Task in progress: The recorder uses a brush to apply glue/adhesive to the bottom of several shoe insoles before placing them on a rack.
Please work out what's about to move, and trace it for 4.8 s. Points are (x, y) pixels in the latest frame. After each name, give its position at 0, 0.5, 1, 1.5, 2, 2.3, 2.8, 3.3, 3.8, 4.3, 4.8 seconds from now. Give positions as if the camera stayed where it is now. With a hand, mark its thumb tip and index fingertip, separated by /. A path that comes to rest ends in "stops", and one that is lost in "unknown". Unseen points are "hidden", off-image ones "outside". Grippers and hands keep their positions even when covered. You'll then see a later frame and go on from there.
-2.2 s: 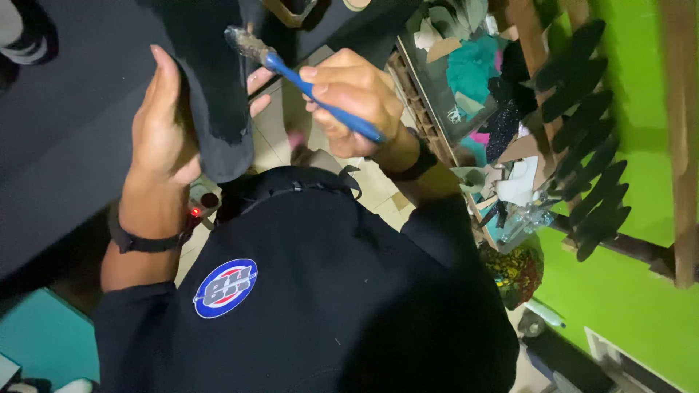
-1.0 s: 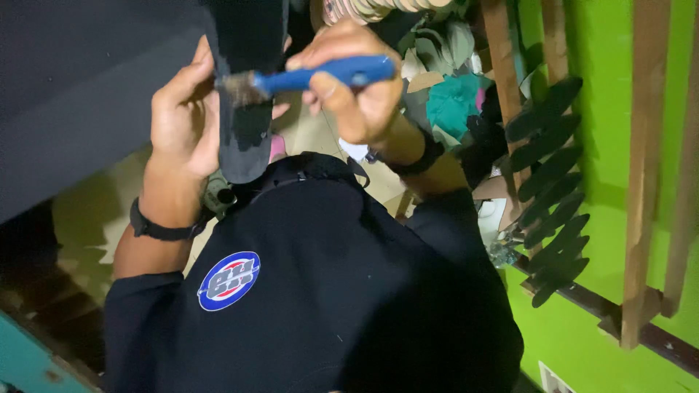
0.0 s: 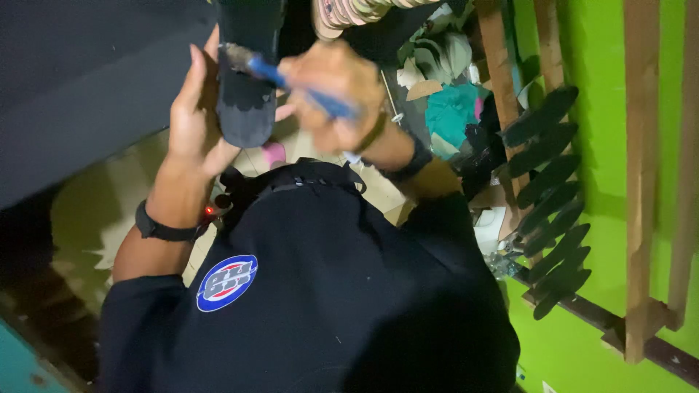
black shoe insole: (250, 44) (246, 43) (226, 40) (228, 40) (219, 40) (215, 38) (222, 48) (224, 58) (220, 73) (199, 85) (119, 102)
blue-handled glue brush: (291, 82) (304, 65) (298, 101) (303, 97) (295, 111) (284, 150) (300, 145) (286, 147) (286, 149) (272, 173) (198, 233)
left hand: (190, 50)/(232, 12) (151, 46)/(231, 16) (150, 46)/(204, 10) (183, 40)/(214, 13) (177, 37)/(204, 6) (172, 36)/(199, 5) (175, 42)/(194, 0) (193, 67)/(207, 24) (187, 83)/(197, 37) (158, 92)/(171, 41) (64, 119)/(76, 63)
right hand: (300, 99)/(298, 76) (313, 72)/(306, 53) (301, 110)/(301, 92) (309, 111)/(309, 92) (301, 119)/(299, 104) (281, 161)/(284, 152) (306, 150)/(300, 139) (283, 157)/(283, 144) (286, 146)/(280, 135) (280, 173)/(271, 163) (202, 242)/(190, 236)

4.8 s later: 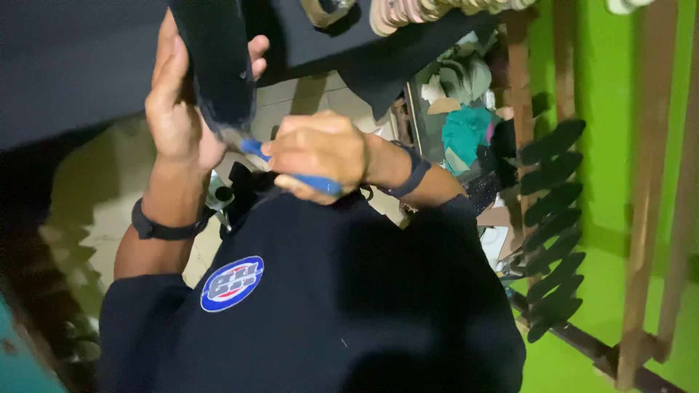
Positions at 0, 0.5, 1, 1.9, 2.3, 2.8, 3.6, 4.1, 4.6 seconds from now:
black shoe insole: (216, 39) (105, 32) outside outside outside outside outside outside outside
blue-handled glue brush: (280, 160) (122, 76) outside outside outside outside outside outside outside
left hand: (172, 41)/outside (52, 57)/outside outside outside outside outside outside outside outside
right hand: (279, 172)/(275, 160) (144, 71)/(118, 52) outside outside outside outside outside outside outside

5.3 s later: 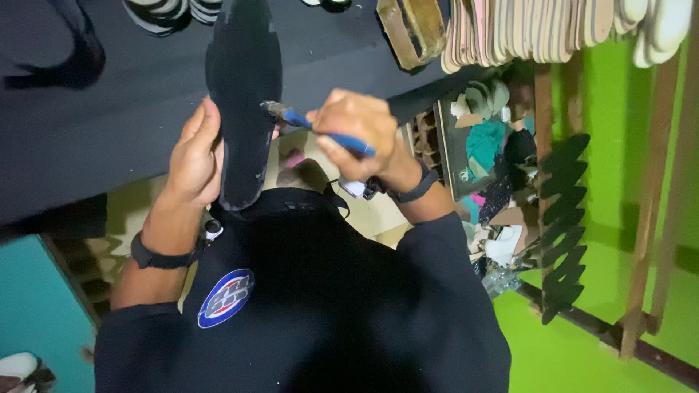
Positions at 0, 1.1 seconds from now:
black shoe insole: (246, 96) (427, 107)
blue-handled glue brush: (318, 129) (523, 105)
left hand: (208, 99)/(248, 94) (419, 114)/(418, 113)
right hand: (321, 137)/(319, 127) (513, 116)/(531, 104)

